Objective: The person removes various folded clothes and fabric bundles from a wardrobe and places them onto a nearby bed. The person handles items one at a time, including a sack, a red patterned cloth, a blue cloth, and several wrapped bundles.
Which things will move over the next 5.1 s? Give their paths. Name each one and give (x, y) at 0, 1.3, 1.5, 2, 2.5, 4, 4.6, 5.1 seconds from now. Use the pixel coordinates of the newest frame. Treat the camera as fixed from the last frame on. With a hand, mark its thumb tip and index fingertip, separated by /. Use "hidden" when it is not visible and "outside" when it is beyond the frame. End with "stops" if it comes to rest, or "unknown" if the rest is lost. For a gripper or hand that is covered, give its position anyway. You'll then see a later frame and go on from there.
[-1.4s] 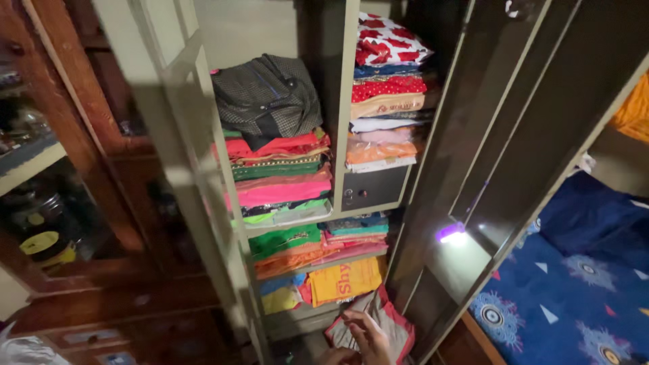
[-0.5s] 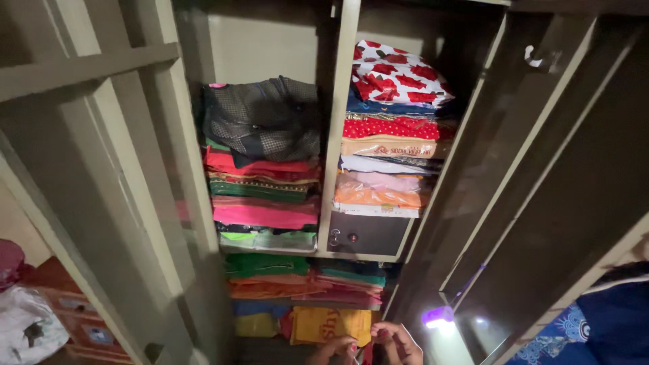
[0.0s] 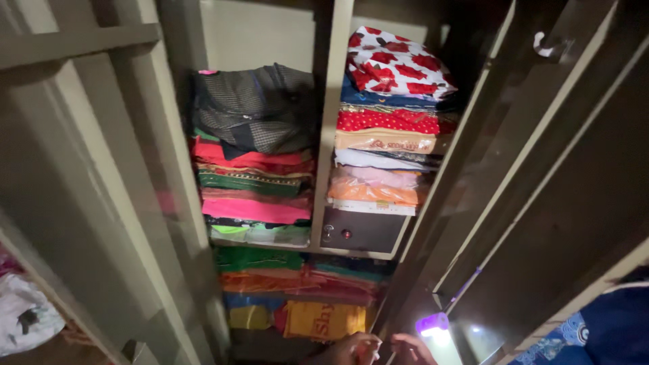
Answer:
small purple LED lamp: (433, 326) (450, 313) (455, 309) (451, 308) (452, 306) (445, 288) stops
left hand: (375, 343)/(377, 334) (452, 321)/(454, 302) (446, 313)/(446, 297) (439, 318)/(436, 299) (442, 321)/(437, 302) (248, 330)/(247, 348) (286, 358)/outside outside
right hand: (399, 340)/(398, 327) (426, 349)/(454, 330) (420, 350)/(451, 328) (424, 349)/(454, 327) (424, 346)/(458, 320) (348, 355)/(346, 344) outside (363, 353)/(367, 341)

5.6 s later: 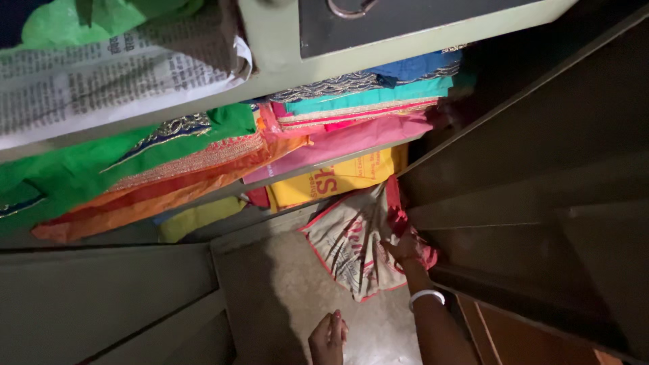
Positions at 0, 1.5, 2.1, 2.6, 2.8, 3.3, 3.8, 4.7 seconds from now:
beige Renuka bag with red trim: (365, 241) (408, 291) outside outside outside outside outside outside
left hand: (336, 313)/(342, 332) (334, 321)/(342, 338) outside outside outside outside outside/(603, 289) outside
right hand: (377, 240)/(412, 217) (446, 315)/(445, 296) outside outside outside outside outside outside

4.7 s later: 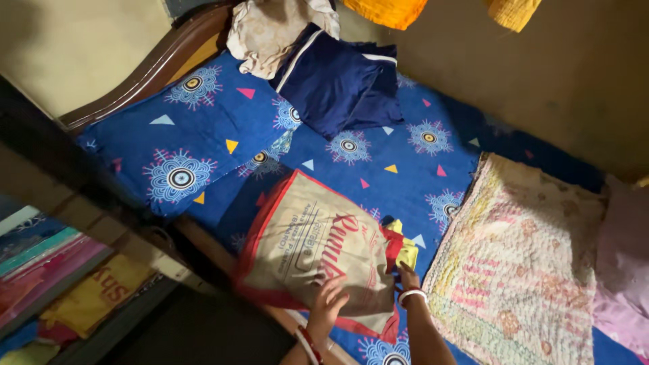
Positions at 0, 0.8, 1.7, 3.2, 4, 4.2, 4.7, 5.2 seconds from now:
small yellow cloth: (404, 248) outside outside hidden hidden hidden hidden hidden
left hand: (345, 296)/(343, 278) outside/(398, 341) outside outside outside outside outside outside
right hand: (397, 262)/(397, 255) outside outside outside outside outside outside outside

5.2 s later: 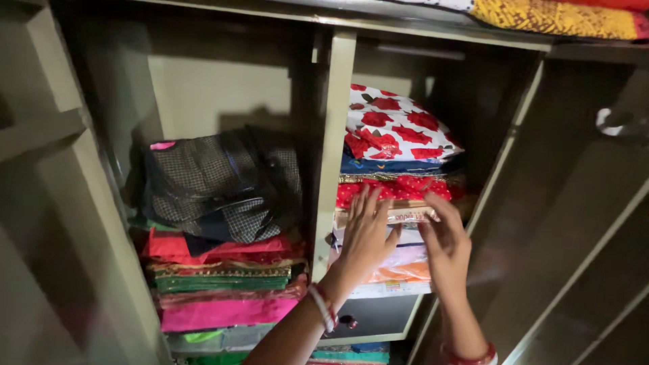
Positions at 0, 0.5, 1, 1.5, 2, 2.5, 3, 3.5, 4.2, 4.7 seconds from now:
white bag with red rose print: (398, 127) (405, 130) (407, 125) (411, 149) (516, 250) outside hidden hidden outside outside
left hand: (400, 225)/(385, 198) (394, 207)/(372, 170) (396, 212)/(373, 174) (392, 216)/(375, 176) (410, 266)/(394, 218) outside outside outside outside outside
right hand: (422, 225)/(426, 200) (382, 164)/(387, 118) (427, 155)/(419, 127) (431, 212)/(428, 187) (510, 347)/(552, 340) outside unknown

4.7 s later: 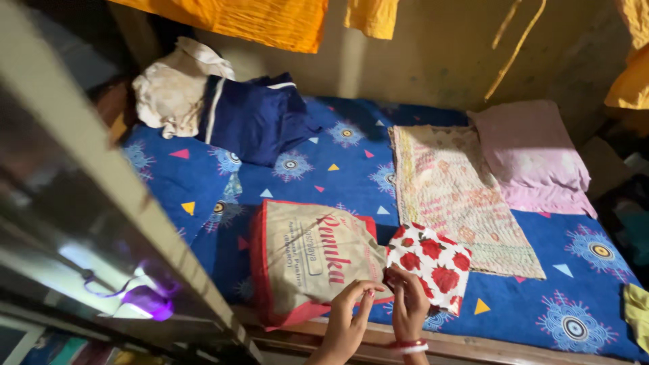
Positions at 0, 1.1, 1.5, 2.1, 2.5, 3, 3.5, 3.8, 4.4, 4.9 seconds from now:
left hand: (371, 292)/(380, 290) outside outside outside outside outside outside outside outside outside
right hand: (399, 280)/(394, 269) (68, 340)/(47, 340) outside outside outside outside outside outside outside outside

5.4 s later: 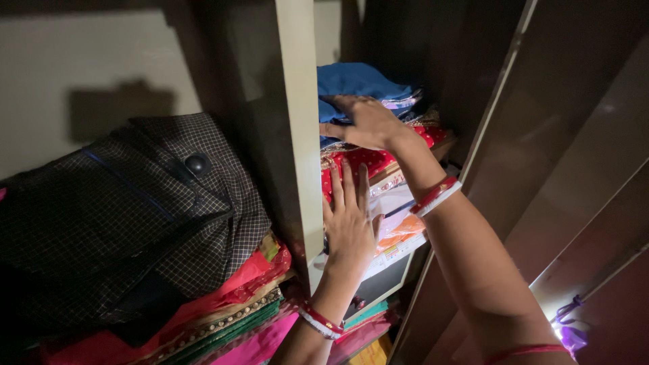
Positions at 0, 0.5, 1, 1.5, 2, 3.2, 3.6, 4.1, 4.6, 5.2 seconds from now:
folded teal-blue cloth: (363, 85) (358, 79) (345, 67) (355, 61) (406, 59) outside outside outside outside outside
left hand: (383, 212)/(359, 167) (381, 211)/(357, 164) (382, 209)/(358, 164) (382, 213)/(358, 166) (393, 216)/(366, 165) outside outside outside outside outside
right hand: (315, 137)/(335, 95) (314, 134)/(315, 85) (337, 79)/(351, 81) (363, 58)/(359, 67) (441, 52)/(416, 47) outside outside outside outside outside

